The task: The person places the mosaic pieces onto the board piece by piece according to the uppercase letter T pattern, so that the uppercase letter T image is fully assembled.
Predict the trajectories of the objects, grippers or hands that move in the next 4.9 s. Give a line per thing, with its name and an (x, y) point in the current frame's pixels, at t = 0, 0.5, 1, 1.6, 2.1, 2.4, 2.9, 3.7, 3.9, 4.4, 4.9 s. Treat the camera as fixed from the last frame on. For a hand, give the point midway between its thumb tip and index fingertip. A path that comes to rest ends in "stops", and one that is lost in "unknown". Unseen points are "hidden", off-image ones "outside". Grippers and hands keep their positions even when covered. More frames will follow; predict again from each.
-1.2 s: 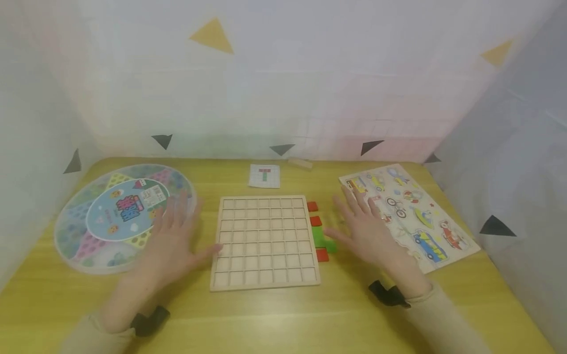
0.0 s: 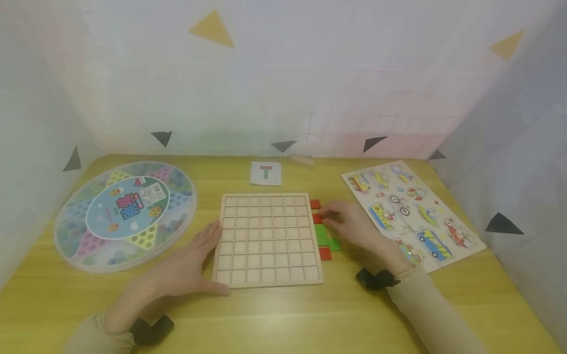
red square mosaic tile: (318, 218) (318, 219) (319, 218) (319, 215) (308, 209) (296, 206) (275, 207) (251, 206) (251, 209) stops
right hand: (326, 218) (324, 219) (325, 218) (327, 216) (315, 210) (303, 207) (282, 207) (257, 207) (258, 209) stops

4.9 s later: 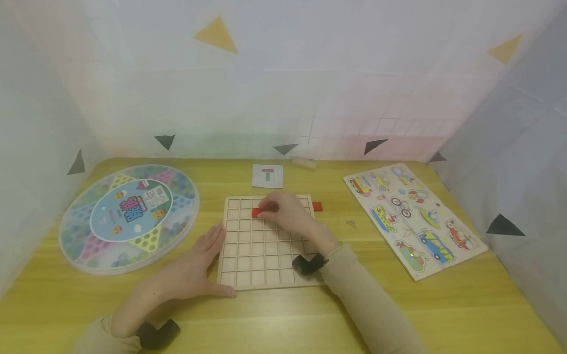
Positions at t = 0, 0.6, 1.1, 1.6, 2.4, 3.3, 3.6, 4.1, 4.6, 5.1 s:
right hand: (263, 213) (264, 213) (265, 212) (265, 213) (287, 198) (321, 200) (323, 201) (326, 203) stops

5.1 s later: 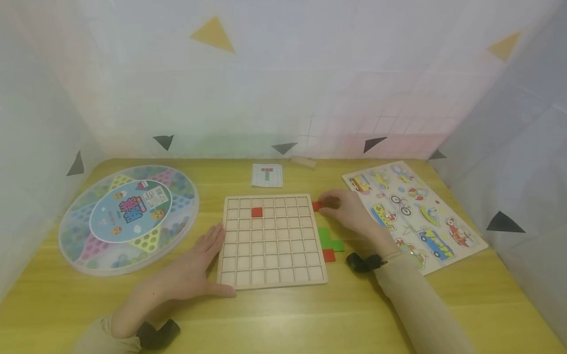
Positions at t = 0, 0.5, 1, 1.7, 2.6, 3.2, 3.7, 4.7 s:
red square mosaic tile: (317, 206) (317, 206) (316, 206) (318, 203) (312, 203) (305, 205) (291, 201) (267, 203)
right hand: (324, 205) (324, 205) (324, 205) (326, 202) (319, 202) (313, 204) (298, 201) (275, 204)

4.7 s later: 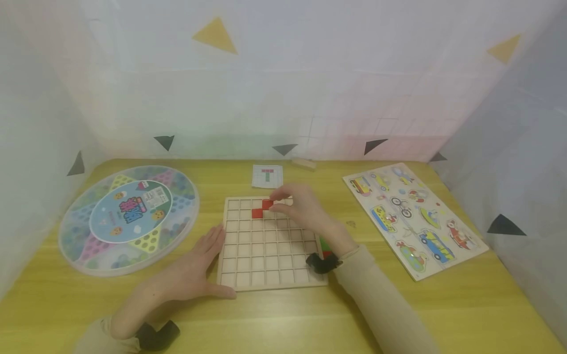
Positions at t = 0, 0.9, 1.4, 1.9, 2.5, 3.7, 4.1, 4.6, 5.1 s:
right hand: (275, 205) (275, 209) (277, 211) (277, 212) (276, 213) (276, 212) (285, 201) (307, 208) (324, 219)

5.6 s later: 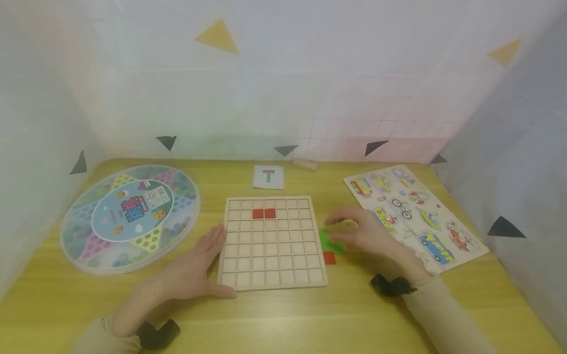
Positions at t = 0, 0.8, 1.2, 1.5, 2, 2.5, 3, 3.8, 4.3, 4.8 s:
red square mosaic tile: (330, 258) (328, 251) (327, 244) (327, 243) (327, 242) (327, 241) (326, 242) (329, 235) (317, 223) (284, 206)
green square mosaic tile: (324, 235) (322, 230) (322, 225) (322, 224) (321, 221) (321, 216) (320, 215) (320, 215) (320, 215) hidden
green square mosaic tile: (327, 246) (324, 240) (322, 233) (322, 232) (323, 230) (322, 225) stops
right hand: (333, 231) (333, 250) (333, 246) (333, 244) (335, 243) (334, 242) (333, 243) (337, 235) (325, 224) (293, 207)

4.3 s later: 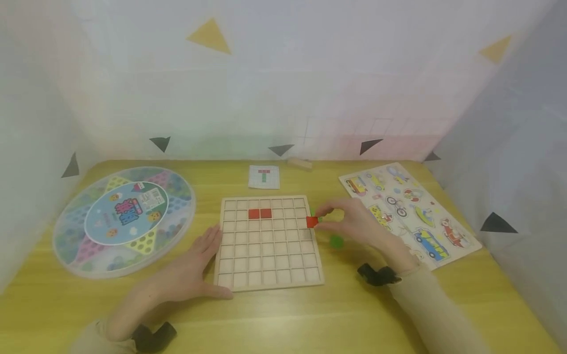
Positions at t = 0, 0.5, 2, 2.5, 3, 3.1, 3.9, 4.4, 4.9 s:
red square mosaic tile: (312, 222) (280, 206) (274, 210) (277, 212) stops
right hand: (321, 223) (288, 206) (282, 209) (284, 212) (284, 212) (284, 212) (285, 212) (284, 211) (292, 201)

